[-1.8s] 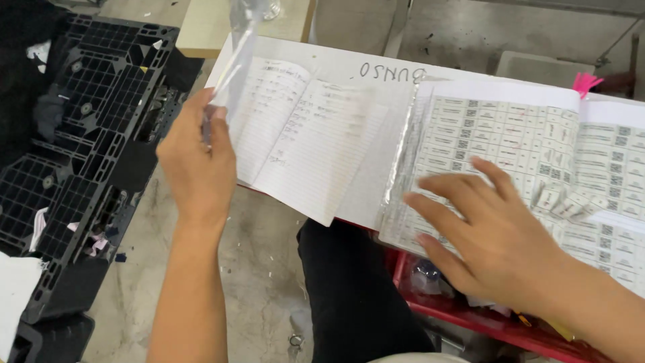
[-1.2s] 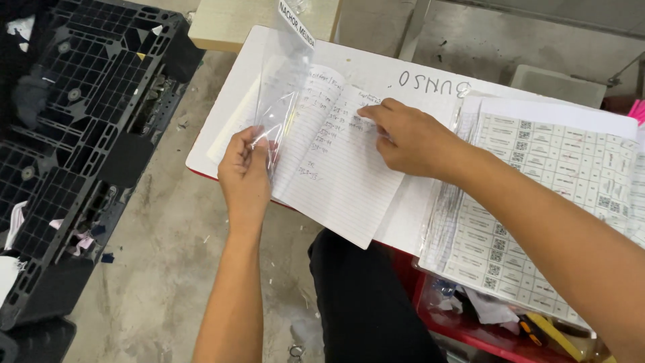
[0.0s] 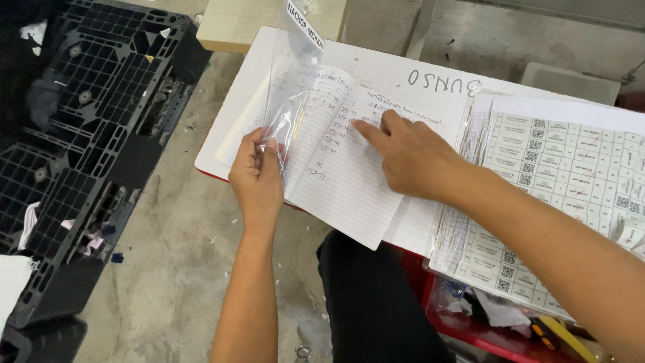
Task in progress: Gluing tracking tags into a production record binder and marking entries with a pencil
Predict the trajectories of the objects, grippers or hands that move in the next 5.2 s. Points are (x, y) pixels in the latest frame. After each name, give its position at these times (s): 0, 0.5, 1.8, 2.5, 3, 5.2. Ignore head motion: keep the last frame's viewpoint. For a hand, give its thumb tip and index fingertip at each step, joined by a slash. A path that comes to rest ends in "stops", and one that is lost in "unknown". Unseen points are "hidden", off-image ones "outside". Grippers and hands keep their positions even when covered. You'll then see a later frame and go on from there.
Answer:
small notebook with clear plastic cover: (317, 141) (320, 142) (317, 142) (317, 142) (315, 142) (287, 129)
left hand: (268, 144)/(270, 129) (267, 146)/(270, 132) (265, 147)/(266, 132) (263, 145)/(265, 131) (262, 146)/(264, 131) (346, 182)/(328, 155)
right hand: (393, 161)/(360, 128) (383, 179)/(351, 146) (376, 167)/(347, 136) (380, 164)/(352, 125) (374, 169)/(344, 146) outside

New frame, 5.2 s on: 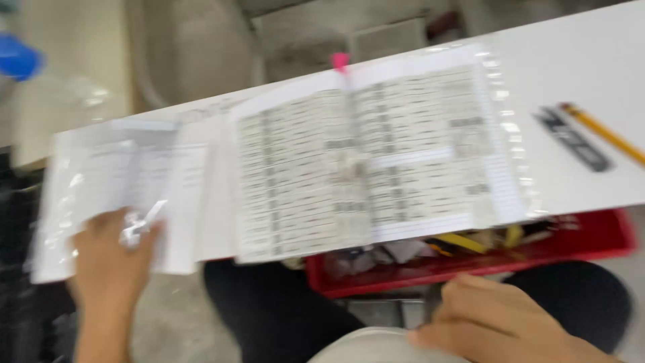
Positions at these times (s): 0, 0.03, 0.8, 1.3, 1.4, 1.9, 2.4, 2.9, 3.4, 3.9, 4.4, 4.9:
small notebook with clear plastic cover: (126, 202) (129, 205) (166, 206) (134, 214) stops
left hand: (155, 228)/(133, 214) (156, 225)/(132, 209) (208, 209)/(198, 199) (206, 209)/(197, 200) (207, 210)/(198, 200) (295, 194)/(286, 174) (338, 173)/(328, 143) (355, 226)/(351, 206) (364, 220)/(350, 189) (358, 217)/(347, 192) (356, 219)/(346, 196) (358, 221)/(346, 198)
right hand: (433, 360)/(417, 343) (445, 352)/(427, 323) (524, 222)/(485, 205) (516, 151)/(474, 124) (524, 143)/(490, 119) (587, 156)/(584, 125) (413, 187)/(400, 159) (385, 169)/(357, 156) (368, 166)/(343, 167) (369, 166)/(339, 166) (381, 144)/(347, 139) (367, 102)/(327, 103)

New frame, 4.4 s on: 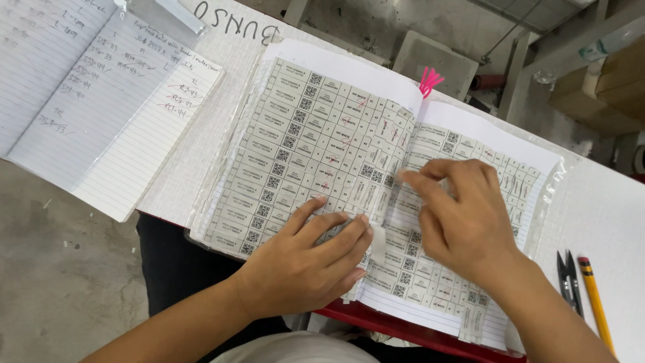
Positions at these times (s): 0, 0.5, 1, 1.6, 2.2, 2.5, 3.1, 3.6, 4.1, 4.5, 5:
large record notebook with QR tags: (388, 197) (388, 197) (388, 197) (388, 197) (388, 197) (384, 200) (390, 235) (432, 225) (374, 186) (378, 190) (388, 203)
left hand: (366, 267)/(370, 236) (367, 270)/(370, 239) (368, 269)/(370, 241) (369, 267)/(371, 244) (376, 292)/(371, 280) (372, 276)/(382, 238) outside (421, 340)/(426, 321) (230, 262)/(222, 226) (203, 253)/(175, 208) (218, 259)/(197, 212)
right hand: (432, 199)/(404, 174) (440, 142)/(403, 116) (449, 142)/(412, 114) (450, 146)/(415, 113) (538, 165)/(530, 134) (539, 149)/(541, 150) (626, 200)/(630, 178) (578, 341)/(586, 322) (465, 312)/(500, 294) (482, 337)/(513, 315) (488, 328)/(494, 337)

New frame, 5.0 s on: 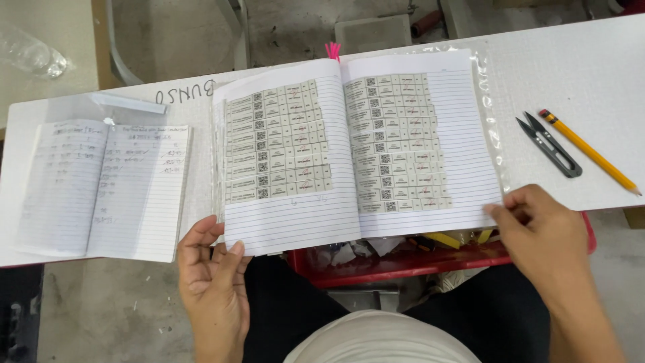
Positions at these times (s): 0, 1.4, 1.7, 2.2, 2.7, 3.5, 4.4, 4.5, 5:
large record notebook with QR tags: (351, 151) (364, 153) (359, 152) (354, 153) (354, 153) (349, 153) (351, 143) stops
yellow pencil: (590, 152) (590, 152) (590, 152) (590, 152) (590, 152) (641, 147) (277, 222) (254, 226) (189, 233)
left hand: (240, 246)/(211, 221) (335, 255)/(346, 225) (480, 257)/(472, 221) (476, 278)/(483, 261) (429, 294)/(429, 274) (371, 228)/(368, 213) (330, 247)/(333, 223) (317, 243)/(322, 222) (305, 238)/(308, 221)
right hand: (491, 209)/(502, 215) (396, 282)/(392, 253) (530, 239)/(563, 210) (561, 177)/(559, 153) (573, 173)/(561, 147) (631, 147)/(643, 122) (321, 204)/(316, 195) (305, 210)/(300, 200) (280, 213)/(282, 208)

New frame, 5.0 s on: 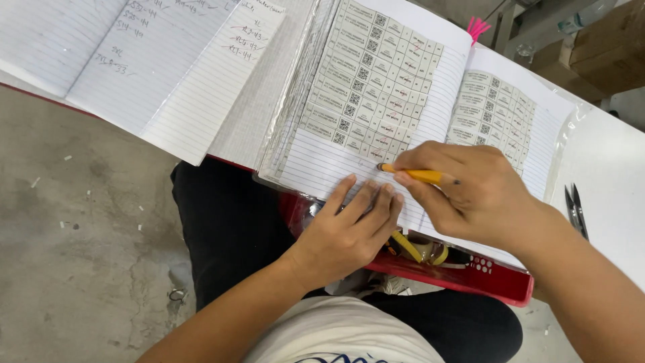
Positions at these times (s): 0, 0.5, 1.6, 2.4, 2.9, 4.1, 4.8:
yellow pencil: (419, 175) (429, 181) (414, 188) (413, 190) (467, 193) outside (445, 134)
left hand: (388, 215)/(396, 199) (385, 217)/(395, 199) (383, 223)/(396, 206) (381, 226)/(395, 210) (385, 227)/(400, 210) (310, 198)/(285, 156) (314, 187)/(277, 140)
right hand: (402, 182)/(398, 176) (408, 180)/(408, 179) (383, 178)/(380, 177) (380, 177)/(379, 175) (405, 186)/(411, 184) (347, 330)/(344, 321) (381, 109)/(390, 164)

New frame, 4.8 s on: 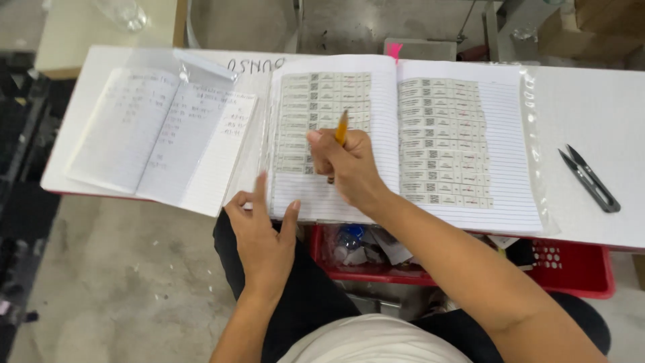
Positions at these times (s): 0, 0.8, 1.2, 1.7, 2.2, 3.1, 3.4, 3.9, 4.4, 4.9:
large record notebook with QR tags: (398, 141) (398, 141) (398, 141) (419, 128) (420, 126) (408, 129) (408, 145) (391, 155) (394, 157) (398, 152)
yellow pencil: (340, 136) (490, 192) (522, 268) (525, 277) (527, 286) outside (552, 204) outside outside (523, 229)
left hand: (296, 205)/(262, 178) (350, 225)/(323, 177) (289, 264)/(289, 254) (261, 184)/(275, 190) (352, 170)/(285, 155) (458, 236)/(503, 199) (349, 188)/(300, 136) (434, 231)/(447, 207) (544, 254)/(554, 253) (297, 212)/(299, 200)
right hand: (312, 135)/(333, 169) (552, 147)/(543, 188) (523, 277)/(517, 275) (467, 132)/(464, 136) (527, 243)/(509, 240) outside (519, 204)/(545, 176) (637, 237)/outside outside (498, 226)/(517, 203)

